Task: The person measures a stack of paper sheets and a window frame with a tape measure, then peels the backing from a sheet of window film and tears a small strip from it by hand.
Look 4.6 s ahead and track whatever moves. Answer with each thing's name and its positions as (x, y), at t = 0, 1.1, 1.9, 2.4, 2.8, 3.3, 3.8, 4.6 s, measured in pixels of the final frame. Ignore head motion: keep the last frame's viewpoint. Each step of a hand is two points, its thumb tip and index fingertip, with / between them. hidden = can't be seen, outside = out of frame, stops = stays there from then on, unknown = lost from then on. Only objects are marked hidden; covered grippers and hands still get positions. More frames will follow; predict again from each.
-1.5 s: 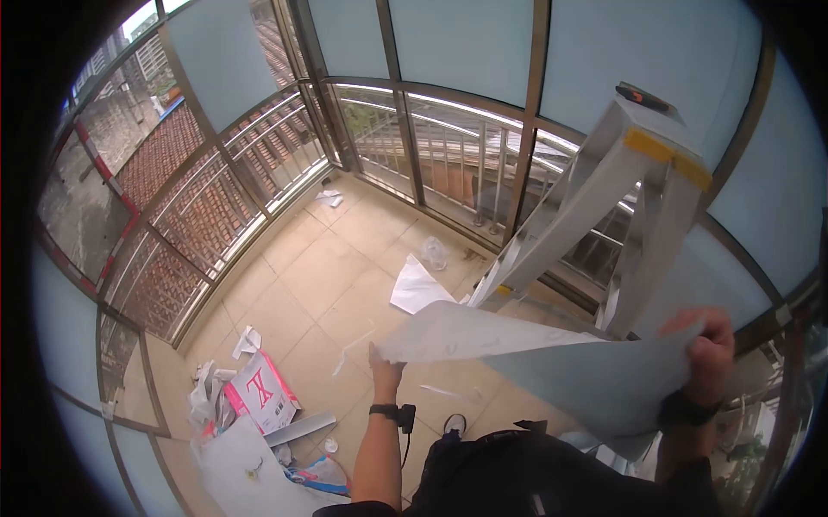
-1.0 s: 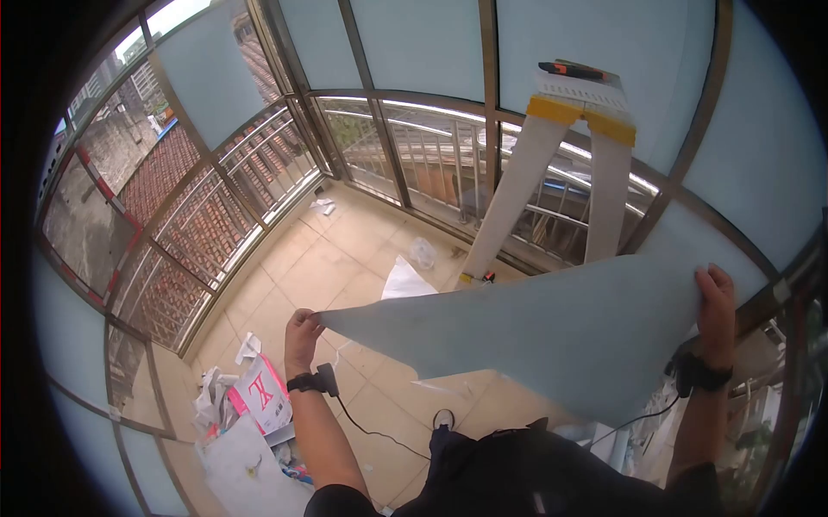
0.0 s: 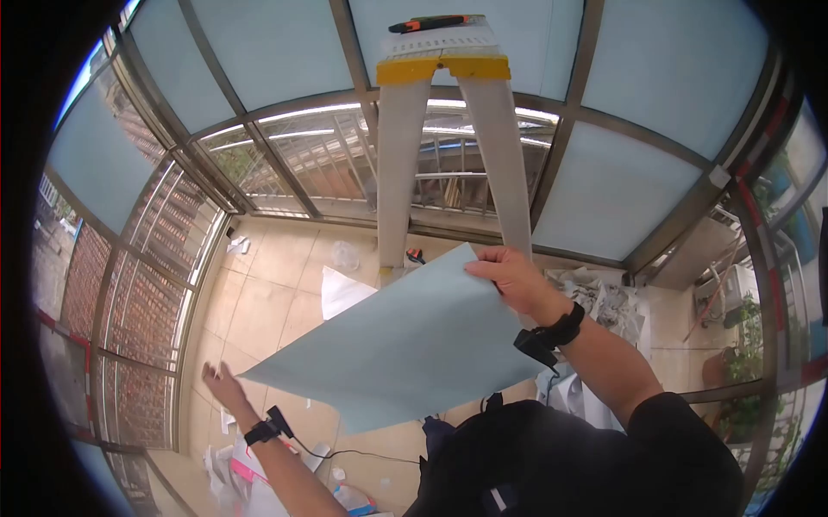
light blue window film sheet with white backing: (401, 346) (350, 291) (335, 379) (366, 378) (418, 351) (455, 328) (470, 325) (465, 327)
left hand: (223, 362)/(211, 361) (410, 321)/(356, 313) (332, 429)/(326, 416) (396, 402)/(391, 392) (426, 380)/(427, 373) (434, 371)/(434, 365) stops
right hand: (469, 265)/(463, 267) (327, 226)/(323, 228) (385, 315)/(381, 320) (403, 395)/(402, 404) (437, 377)/(432, 381) (445, 364)/(441, 369) (444, 363)/(442, 372) (448, 361)/(448, 371)

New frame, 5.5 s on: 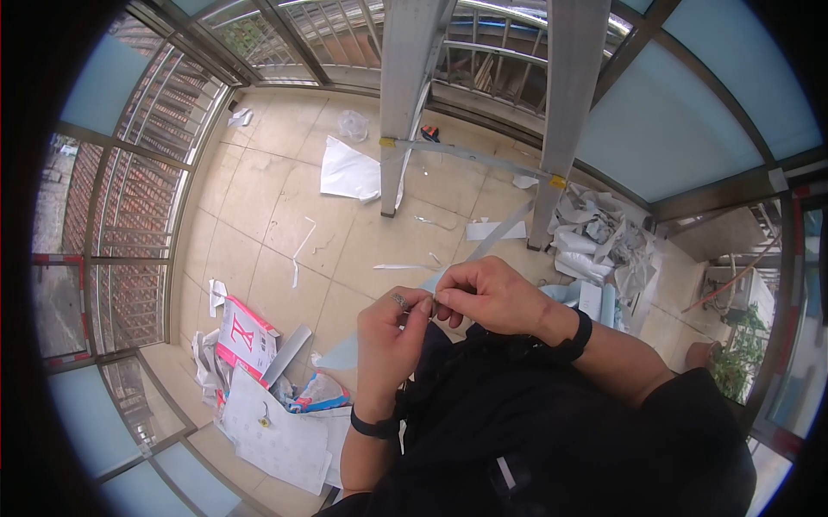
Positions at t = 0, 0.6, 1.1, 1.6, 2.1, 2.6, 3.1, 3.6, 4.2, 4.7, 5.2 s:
light blue window film sheet with white backing: (481, 248) (483, 252) (480, 257) (490, 269) (492, 294) (426, 350) (391, 376) (375, 373) (378, 374) (384, 360) (388, 360)
left hand: (425, 302)/(429, 300) (424, 311)/(429, 310) (427, 317)/(431, 314) (437, 326)/(442, 324) (422, 346)/(428, 345) (371, 383)/(377, 381) (355, 401)/(361, 400) (349, 399)/(356, 398) (353, 396)/(361, 396) (346, 388)/(355, 388) (348, 387)/(357, 387)
right hand: (442, 296)/(441, 308) (442, 305)/(440, 314) (442, 311)/(441, 320) (455, 322)/(452, 332) (440, 347)/(439, 356) (384, 389)/(383, 395) (366, 410)/(366, 411) (360, 406)/(362, 409) (365, 403)/(366, 407) (357, 391)/(358, 397) (357, 392)/(359, 396)

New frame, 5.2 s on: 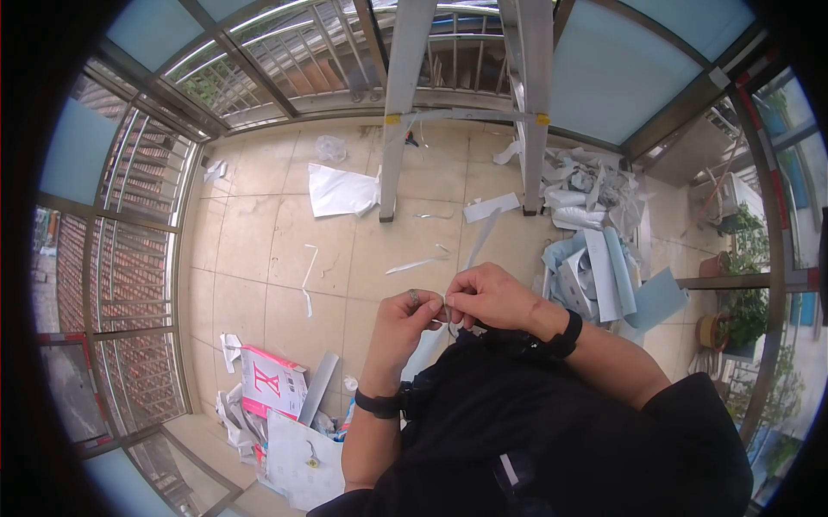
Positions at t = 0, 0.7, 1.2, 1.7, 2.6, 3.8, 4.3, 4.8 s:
left hand: (437, 301)/(444, 303) (436, 300)/(443, 302) (439, 300)/(446, 302) (444, 304)/(451, 305) (442, 305)/(448, 302) (444, 301)/(440, 296) (452, 317)/(450, 300) (465, 348)/(466, 330)
right hand: (450, 299)/(451, 309) (449, 299)/(450, 309) (450, 298)/(452, 309) (458, 300)/(458, 311) (453, 301)/(452, 312) (449, 291)/(446, 303) (439, 303)/(430, 279) (440, 325)/(435, 314)

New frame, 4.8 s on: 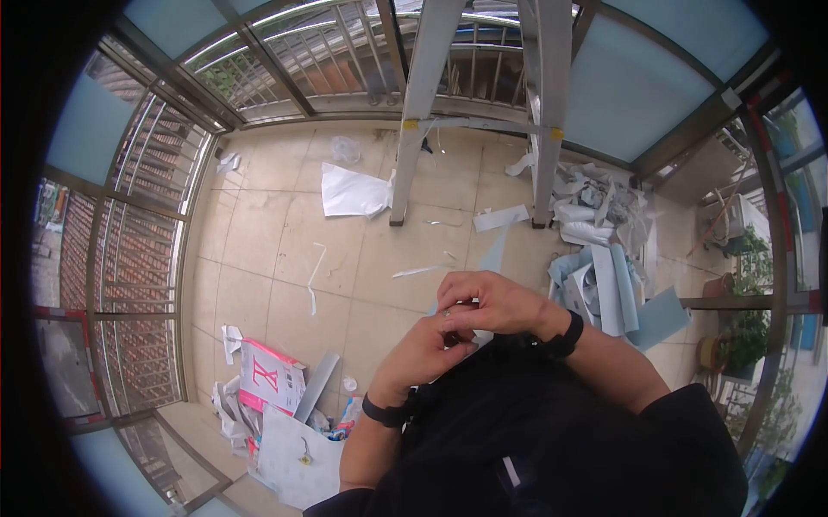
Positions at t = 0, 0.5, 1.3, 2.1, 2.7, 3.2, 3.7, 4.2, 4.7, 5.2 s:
light blue window film sheet with white backing: (492, 260) (457, 309) (440, 318) (432, 293) (441, 294) (442, 304) (448, 315) (447, 318) (449, 320) (456, 317)
left hand: (471, 351)/(473, 333) (441, 305)/(438, 281) (431, 297)/(438, 293) (428, 291)/(435, 294) (433, 292)/(439, 295) (436, 296)/(443, 295) (441, 303)/(449, 301) (442, 306)/(448, 307) (441, 307)/(447, 306) (445, 303)/(455, 304)
right hand: (448, 326)/(444, 315) (469, 284)/(471, 266) (449, 299)/(449, 295) (430, 262)/(435, 281) (445, 259)/(442, 271) (449, 280)/(447, 287) (454, 291)/(451, 297) (454, 296)/(449, 297) (453, 299)/(449, 300) (461, 296)/(457, 297)

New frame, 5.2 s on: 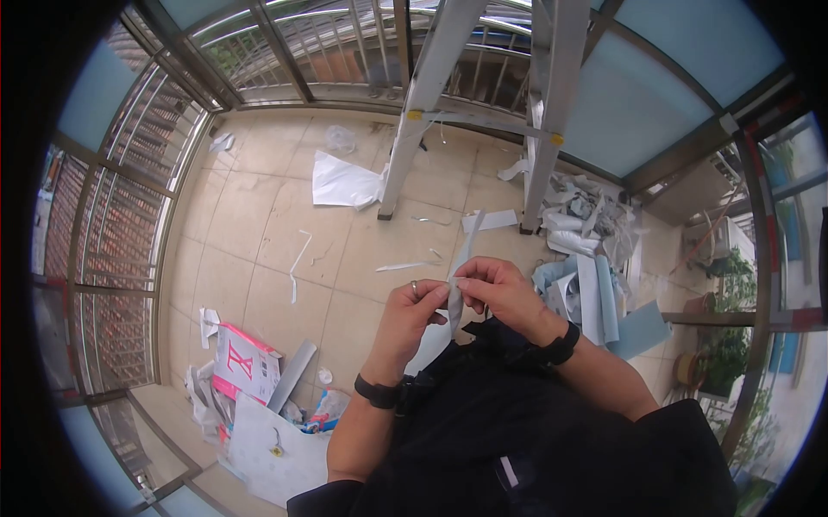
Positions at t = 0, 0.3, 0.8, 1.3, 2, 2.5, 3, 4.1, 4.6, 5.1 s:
light blue window film sheet with white backing: (454, 302) (472, 290) (553, 238) (608, 200) (655, 212) (668, 250) stops
left hand: (443, 288)/(453, 290) (460, 276)/(469, 281) (549, 227)/(551, 234) (607, 195)/(606, 201) (638, 203)/(636, 213) (653, 247)/(648, 254) (652, 243)/(648, 252) (653, 259)/(649, 267) stops
right hand: (461, 282)/(456, 283) (479, 271)/(474, 272) (563, 226)/(555, 226) (620, 199)/(617, 193) (645, 217)/(643, 217) (658, 257)/(650, 258) (659, 251)/(652, 255) (663, 266)/(654, 269) (661, 265)/(652, 268) (664, 265)/(659, 264)

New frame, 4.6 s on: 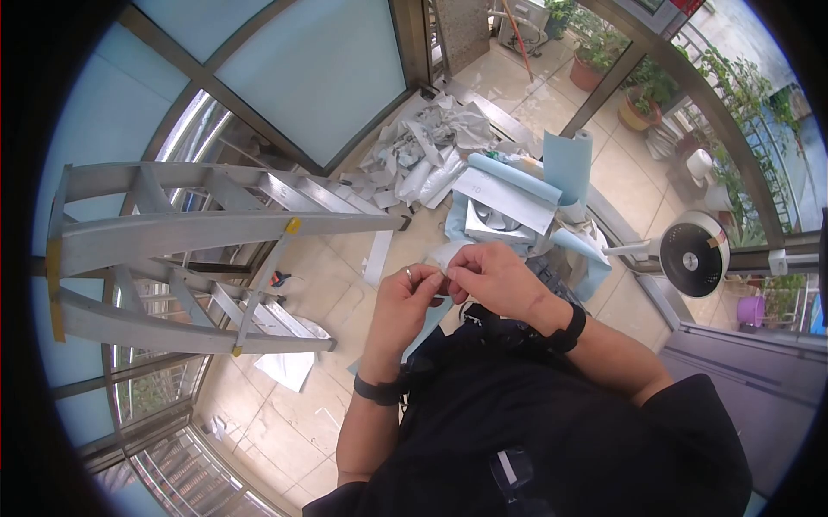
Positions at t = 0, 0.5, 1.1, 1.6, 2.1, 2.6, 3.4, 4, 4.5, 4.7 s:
light blue window film sheet with white backing: (442, 256) (445, 251) (443, 247) (438, 247) (441, 262) (448, 210) (344, 263) (294, 259) (249, 265) (267, 255)
left hand: (438, 275)/(447, 278) (435, 275)/(442, 275) (438, 276)/(445, 276) (432, 274)/(442, 275) (429, 255)/(425, 238) (361, 220)/(360, 210) (295, 249)/(296, 236) (219, 260)/(223, 249) (112, 258)/(121, 240) (122, 286)/(128, 272)
right hand: (453, 272)/(452, 278) (454, 272)/(452, 271) (453, 271)/(449, 271) (444, 278)/(444, 270) (446, 240)/(440, 230) (505, 129)/(491, 119) (522, 117)/(519, 107) (490, 215)/(489, 216) (415, 229)/(398, 238) (448, 186)/(420, 191)

